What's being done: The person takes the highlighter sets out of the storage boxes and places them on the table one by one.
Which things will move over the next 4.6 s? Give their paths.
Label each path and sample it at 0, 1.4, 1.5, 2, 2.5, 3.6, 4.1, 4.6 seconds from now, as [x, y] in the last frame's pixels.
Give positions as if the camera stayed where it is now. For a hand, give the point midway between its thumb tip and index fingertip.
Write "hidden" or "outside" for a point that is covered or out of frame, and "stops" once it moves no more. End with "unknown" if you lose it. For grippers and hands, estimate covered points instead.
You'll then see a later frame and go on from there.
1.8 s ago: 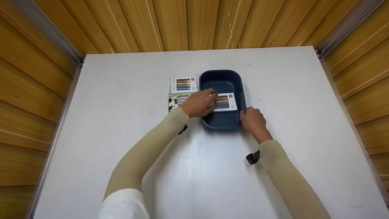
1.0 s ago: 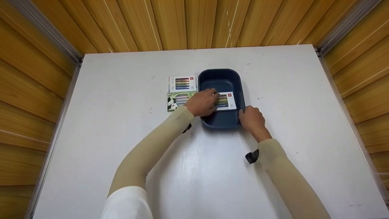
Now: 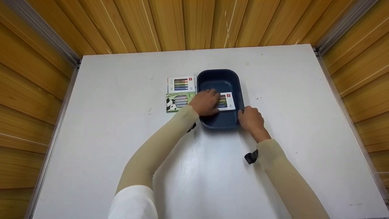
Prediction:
white highlighter box: [219, 102] [219, 101] [219, 102] [218, 101] [217, 100] [214, 97] [211, 98] [208, 98]
left hand: [222, 105] [222, 104] [222, 104] [222, 104] [221, 103] [219, 101] [216, 102] [213, 102]

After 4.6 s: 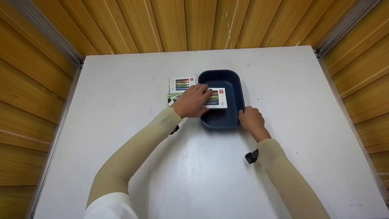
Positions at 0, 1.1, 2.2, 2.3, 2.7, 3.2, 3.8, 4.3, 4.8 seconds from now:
white highlighter box: [209, 98] [200, 99] [193, 101] [192, 101] [189, 103] [185, 104] [181, 107] [180, 115] [183, 119]
left hand: [214, 102] [204, 102] [197, 104] [197, 104] [193, 106] [190, 107] [185, 110] [185, 117] [186, 121]

